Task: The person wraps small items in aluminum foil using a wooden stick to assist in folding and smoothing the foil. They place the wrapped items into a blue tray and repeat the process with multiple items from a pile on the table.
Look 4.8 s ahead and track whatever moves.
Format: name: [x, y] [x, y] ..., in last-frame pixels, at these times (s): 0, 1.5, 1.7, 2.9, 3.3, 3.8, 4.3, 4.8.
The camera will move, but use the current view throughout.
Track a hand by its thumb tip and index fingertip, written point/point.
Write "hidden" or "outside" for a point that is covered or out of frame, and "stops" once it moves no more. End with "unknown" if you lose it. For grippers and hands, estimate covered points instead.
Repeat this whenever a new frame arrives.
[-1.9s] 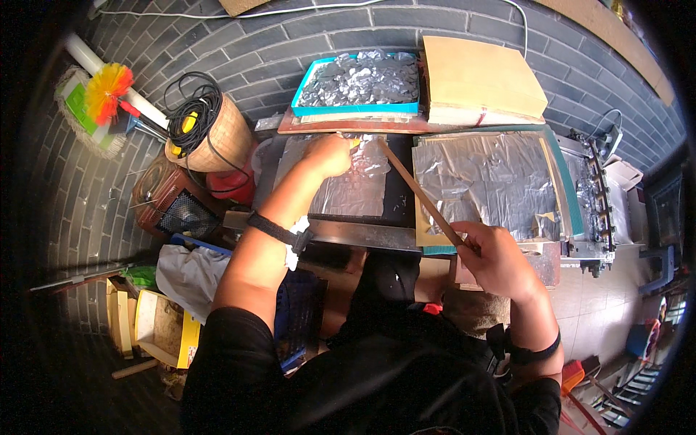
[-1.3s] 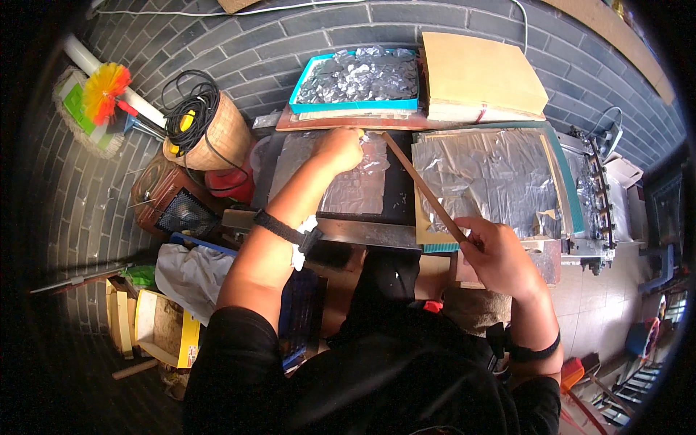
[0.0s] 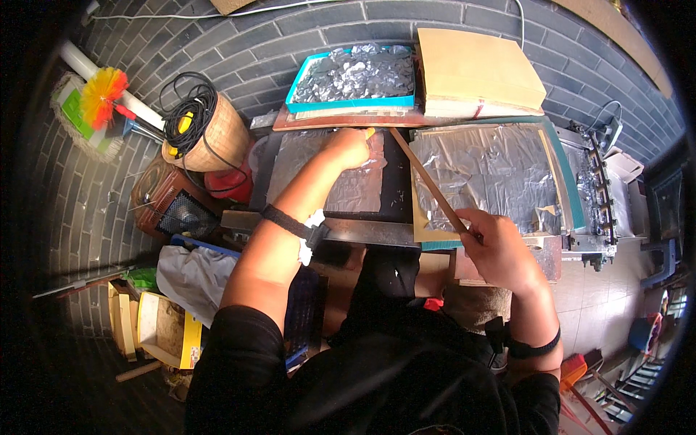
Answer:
long flat wooden stick: [431, 185] [416, 186] [417, 189] [520, 145] [601, 159] [588, 143] stops
left hand: [363, 143]/[372, 127] [351, 145]/[358, 118] [333, 138]/[342, 122] [352, 123]/[362, 124] [329, 183]/[321, 165] [324, 187]/[309, 168] [324, 184]/[310, 168] [315, 186]/[303, 170]
right hand: [468, 235]/[461, 219] [453, 240]/[447, 221] [457, 241]/[450, 224] [543, 250]/[542, 229] [594, 222]/[593, 223] [579, 198]/[580, 209] [578, 194]/[580, 209] [574, 194]/[575, 210]

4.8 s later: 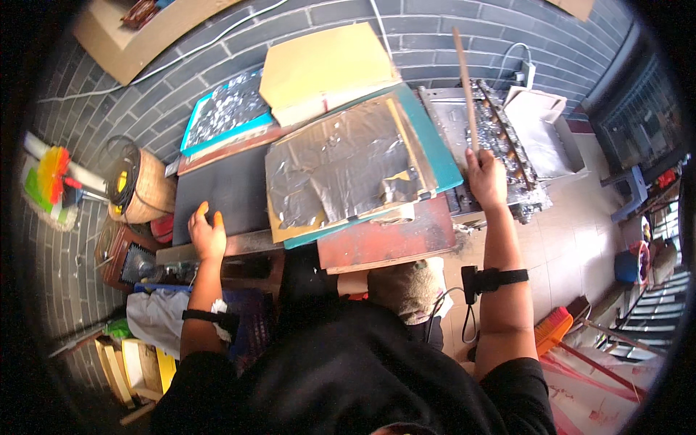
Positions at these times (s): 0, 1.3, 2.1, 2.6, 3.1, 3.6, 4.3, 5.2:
long flat wooden stick: [469, 94] [466, 94] [462, 94] [462, 94] [461, 94] [463, 95] [464, 101] [446, 195]
left hand: [216, 214]/[205, 204] [210, 214]/[200, 205] [211, 215]/[201, 205] [212, 214]/[200, 205] [211, 214]/[201, 205] [213, 214]/[202, 205] [237, 210]/[229, 196] [294, 233]/[288, 206]
right hand: [468, 150]/[477, 167] [464, 159]/[470, 165] [463, 160]/[469, 165] [461, 161]/[468, 165] [463, 161]/[469, 165] [463, 161]/[469, 164] [471, 157]/[478, 167] [489, 295]/[486, 274]

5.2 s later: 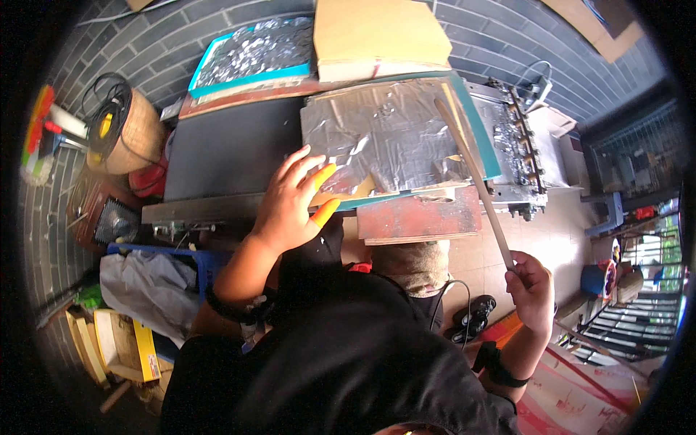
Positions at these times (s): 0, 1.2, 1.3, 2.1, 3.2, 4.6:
long flat wooden stick: [481, 183] [472, 252] [472, 252] [476, 245] [463, 202] [463, 208]
tan paper sheet: [381, 30] [381, 30] [381, 30] [381, 30] [398, 36] [399, 131]
left hand: [334, 197]/[333, 167] [423, 190]/[426, 148] [423, 190]/[426, 148] [414, 182]/[418, 142] [355, 26]/[354, 26] [379, 174]/[388, 153]
right hand: [508, 277]/[507, 258] [511, 344]/[512, 328] [511, 344]/[512, 329] [496, 323]/[498, 306] [469, 251]/[471, 237] [468, 245]/[469, 230]

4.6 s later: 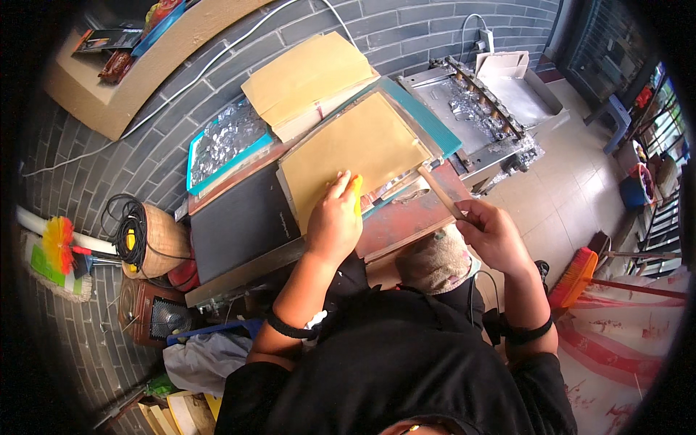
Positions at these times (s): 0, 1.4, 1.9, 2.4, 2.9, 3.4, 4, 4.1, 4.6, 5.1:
long flat wooden stick: [440, 192] [393, 196] [339, 201] [293, 201] [289, 209] [292, 193] [302, 218] [301, 218] [302, 225] [306, 223]
tan paper sheet: [350, 156] [182, 207] [280, 233] [284, 231] [280, 241] stops
left hand: [354, 199]/[354, 177] [207, 205]/[209, 203] [214, 226]/[215, 221] [209, 218]/[214, 218] [208, 215]/[213, 214] [204, 219]/[200, 216] [255, 239]/[240, 221] [255, 238]/[240, 220] [247, 233]/[234, 218] [247, 238]/[242, 229]
right hand: [460, 224]/[457, 210] [487, 254]/[471, 235] [424, 228]/[407, 214] [352, 203]/[344, 198] [346, 202]/[335, 198] [347, 191]/[338, 187] [364, 217]/[351, 212] [361, 216]/[348, 212] [366, 224]/[352, 219] [370, 223]/[355, 219]

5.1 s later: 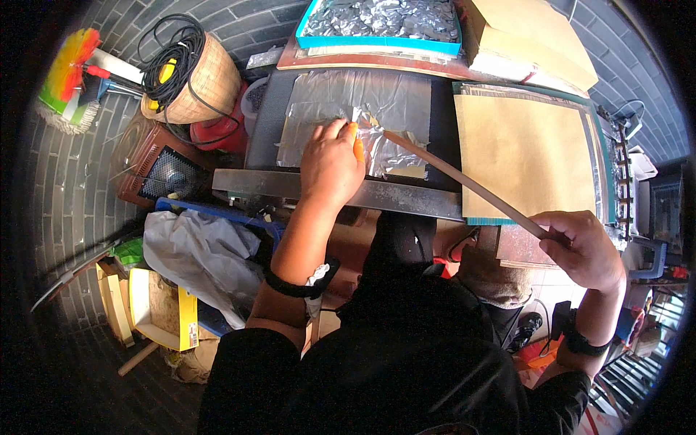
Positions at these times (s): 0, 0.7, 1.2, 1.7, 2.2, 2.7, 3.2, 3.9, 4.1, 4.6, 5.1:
long flat wooden stick: [470, 183] [469, 169] [419, 162] [413, 136] [368, 105] [413, 111] [496, 172] [537, 139] [528, 129] [527, 139] [525, 141]
left hand: [356, 140]/[352, 125] [322, 140]/[319, 116] [279, 159]/[286, 137] [277, 157]/[279, 134] [288, 95]/[289, 81] [289, 92]/[293, 79] [359, 152]/[363, 129] [321, 91]/[318, 66] [328, 42]/[326, 21] [386, 14]/[381, 0] [413, 22]/[403, 6]
right hand: [547, 243]/[535, 227] [543, 231]/[533, 214] [507, 213]/[490, 191] [500, 190]/[483, 173] [442, 138]/[427, 131] [495, 154]/[479, 142] [568, 240]/[555, 217] [580, 215]/[583, 219] [576, 206]/[582, 211] [586, 203]/[592, 196] [584, 208]/[590, 200]

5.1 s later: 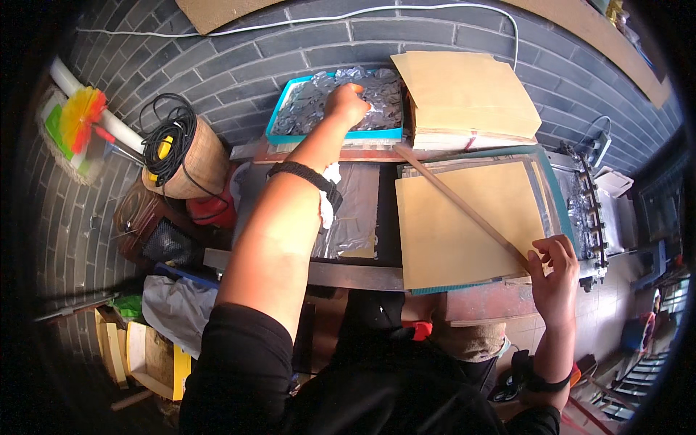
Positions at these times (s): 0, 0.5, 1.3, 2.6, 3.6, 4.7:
small foil scrap: [365, 100] [350, 83] [359, 241] [359, 247] stops
small foil scrap: hidden hidden hidden hidden [330, 105] [335, 229]
left hand: [366, 106]/[358, 90] [344, 78]/[342, 62] [351, 241]/[370, 213] [365, 221]/[365, 204] [325, 114]/[326, 101] [345, 242]/[344, 203]
right hand: [534, 255]/[539, 246] [541, 260]/[546, 250] [544, 283]/[547, 274] [536, 286]/[538, 278] [536, 287]/[538, 275] [532, 294]/[534, 285]

